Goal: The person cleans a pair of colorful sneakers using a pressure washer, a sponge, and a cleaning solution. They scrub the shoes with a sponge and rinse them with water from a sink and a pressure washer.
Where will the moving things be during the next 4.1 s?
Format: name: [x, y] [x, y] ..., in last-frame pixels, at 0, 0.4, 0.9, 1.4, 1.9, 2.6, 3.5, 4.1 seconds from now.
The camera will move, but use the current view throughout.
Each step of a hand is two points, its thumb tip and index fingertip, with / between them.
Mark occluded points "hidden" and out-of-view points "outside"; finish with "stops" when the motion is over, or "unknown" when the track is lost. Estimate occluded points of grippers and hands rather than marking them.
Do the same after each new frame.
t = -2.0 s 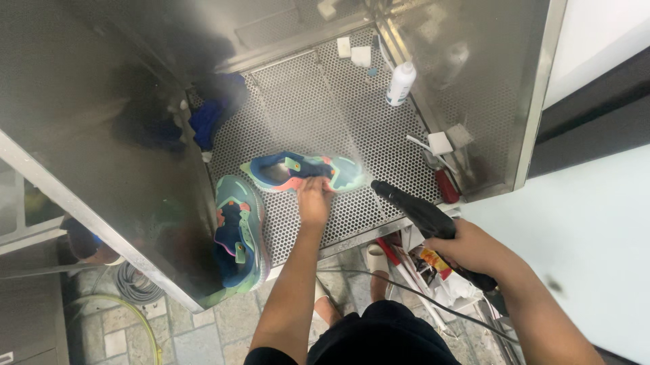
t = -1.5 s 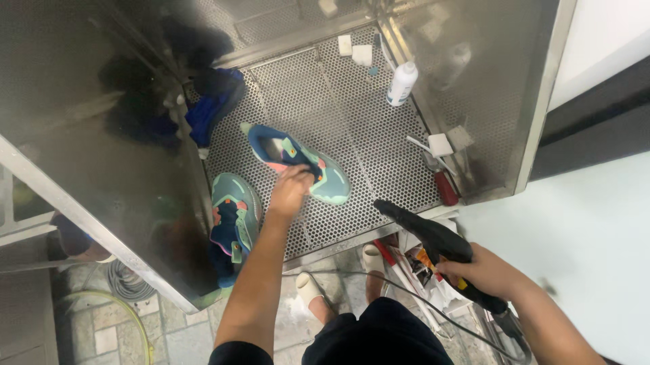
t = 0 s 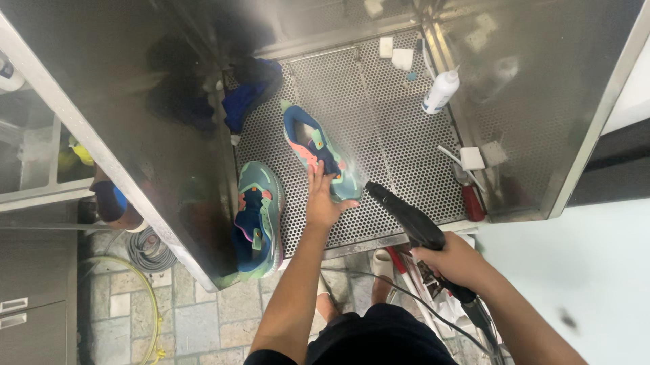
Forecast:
mint green and navy sneaker: [320, 152] [323, 151] [322, 147] [339, 126] [341, 131] [340, 131] [331, 129] [317, 130]
black pressure washer gun: [420, 229] [455, 251] [440, 259] [429, 257] [419, 253] [414, 251] [410, 246] [435, 242]
left hand: [358, 207]/[336, 176] [351, 210]/[335, 171] [337, 204]/[335, 163] [327, 175]/[326, 162] [326, 179]/[327, 164] [327, 179]/[326, 165] [327, 179]/[320, 165] [335, 177]/[318, 148]
right hand: [415, 254]/[428, 262] [451, 281]/[454, 282] [438, 284]/[437, 278] [430, 289]/[434, 278] [422, 285]/[426, 275] [417, 282]/[419, 274] [410, 273]/[412, 267] [430, 268]/[427, 268]

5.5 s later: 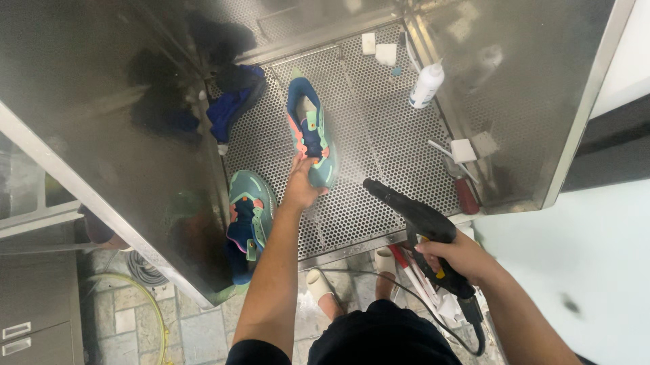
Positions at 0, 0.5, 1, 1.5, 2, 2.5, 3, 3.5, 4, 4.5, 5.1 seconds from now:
mint green and navy sneaker: [312, 133] [308, 133] [341, 140] [345, 142] [344, 138] [344, 141] [345, 140] [345, 141] [342, 144] [364, 162] [373, 168]
black pressure washer gun: [428, 222] [426, 222] [425, 251] [421, 240] [415, 236] [411, 239] [411, 239] [427, 235] [431, 246] [488, 243] [505, 238]
left hand: [328, 194]/[317, 160] [324, 195]/[315, 162] [335, 199]/[329, 163] [336, 202]/[335, 173] [338, 200]/[335, 171] [338, 201]/[334, 174] [338, 200]/[335, 172] [338, 199]/[335, 171] [339, 180]/[333, 175] [375, 177]/[370, 179] [383, 180]/[378, 186]
right hand: [419, 248]/[430, 254] [419, 250]/[428, 254] [421, 281]/[426, 272] [413, 266]/[421, 264] [409, 263]/[418, 264] [405, 265]/[415, 268] [403, 265]/[413, 271] [415, 256]/[420, 261] [425, 274]/[429, 274] [483, 272]/[482, 275] [498, 262]/[513, 272]

